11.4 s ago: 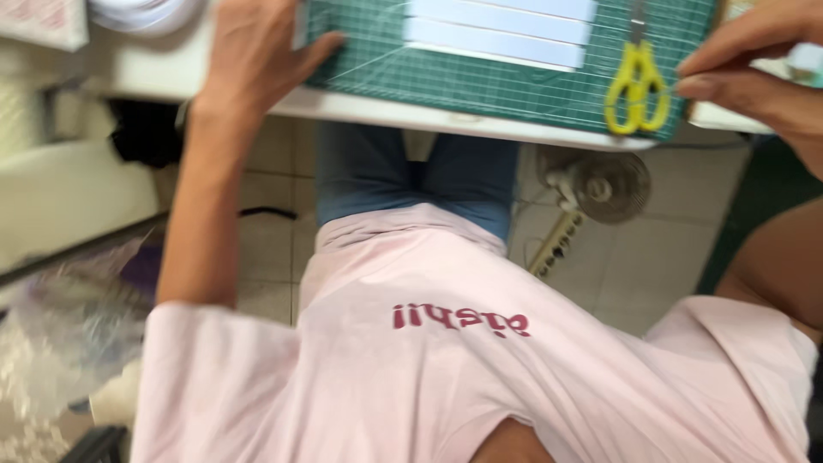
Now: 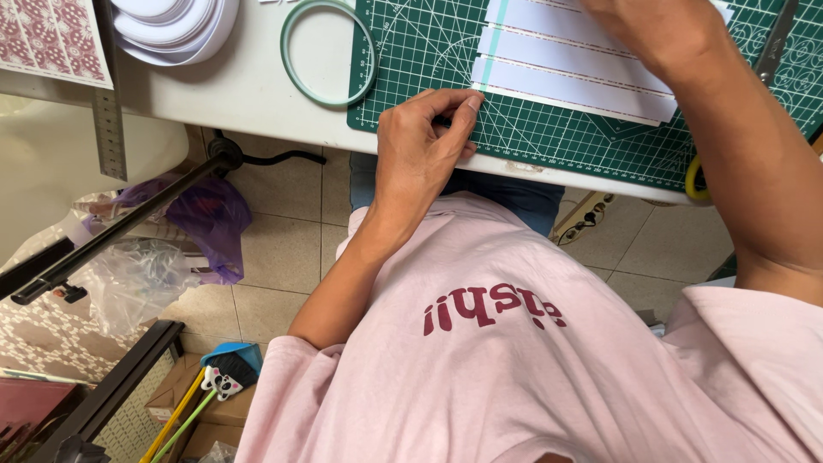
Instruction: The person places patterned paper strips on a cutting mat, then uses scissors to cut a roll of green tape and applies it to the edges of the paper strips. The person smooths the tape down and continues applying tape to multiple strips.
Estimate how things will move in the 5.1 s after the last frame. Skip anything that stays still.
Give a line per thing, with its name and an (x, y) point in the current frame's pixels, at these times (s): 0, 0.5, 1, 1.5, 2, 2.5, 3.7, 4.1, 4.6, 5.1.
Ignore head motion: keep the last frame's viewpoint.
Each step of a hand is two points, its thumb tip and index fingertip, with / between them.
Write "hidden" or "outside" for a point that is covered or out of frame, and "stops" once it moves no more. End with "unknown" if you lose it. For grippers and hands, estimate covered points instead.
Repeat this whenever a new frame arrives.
strip of green tape: (495, 39) (496, 36) (503, 5) (499, 37) (498, 36) (498, 36) (492, 46) (492, 47) (495, 45) (498, 34)
left hand: (477, 100)/(480, 96) (479, 100)/(482, 95) (489, 41)/(496, 7) (507, 64)/outside (508, 68)/outside (505, 75)/outside (478, 36)/outside (479, 37)/outside (472, 48)/outside (469, 51)/outside

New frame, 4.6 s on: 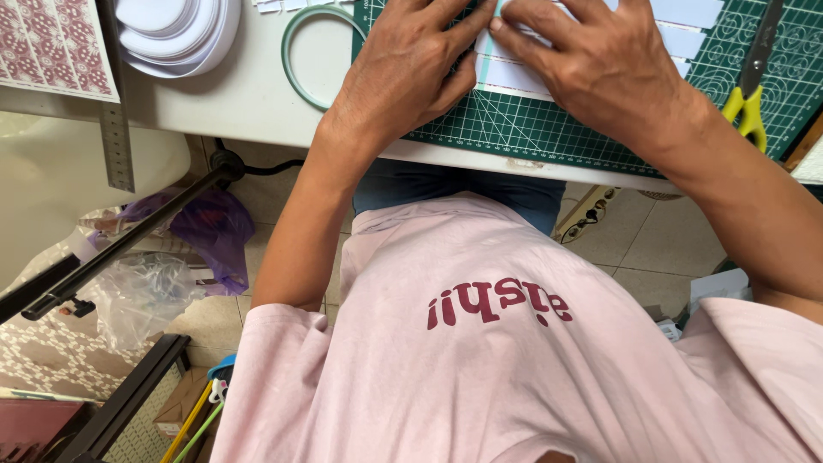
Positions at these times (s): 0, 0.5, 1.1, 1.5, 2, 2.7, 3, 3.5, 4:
strip of green tape: (487, 49) (490, 38) (489, 37) (488, 36) (488, 35) (487, 39) (486, 36) stops
right hand: (534, 54)/(514, 32) (537, 65)/(510, 53) (521, 71)/(500, 56) (510, 74)/(494, 51) (530, 79)/(509, 65) (497, 100)/(484, 79) (494, 102)/(483, 79) (520, 81)/(496, 75) (509, 95)/(487, 79)

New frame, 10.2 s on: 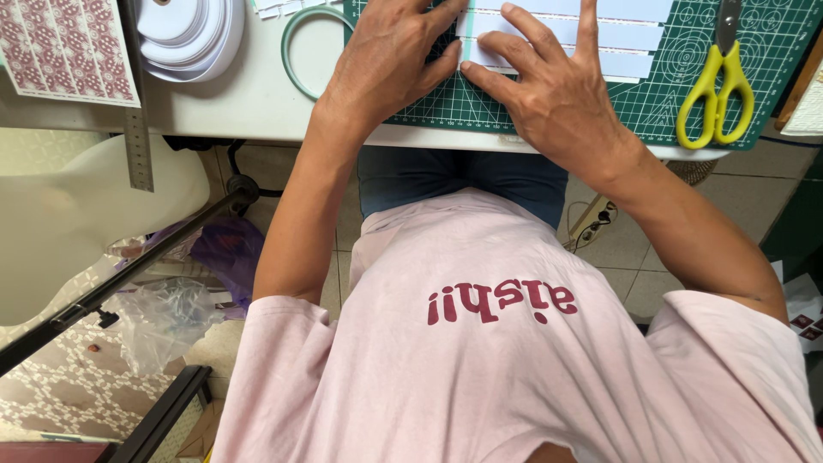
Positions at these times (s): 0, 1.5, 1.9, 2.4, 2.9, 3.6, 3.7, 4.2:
left hand: (457, 47)/outside (450, 44)/outside (463, 29)/outside (545, 144)/(532, 92) (548, 179)/(533, 127) (521, 174)/(504, 134) (492, 160)/(471, 121) (364, 71)/(342, 48)
right hand: (503, 78)/(476, 76) (582, 85)/(579, 65) (582, 84)/(581, 61) (658, 75)/(665, 44) (648, 74)/(641, 53) (661, 91)/(665, 62) (671, 92)/(674, 62) (645, 110)/(643, 73)

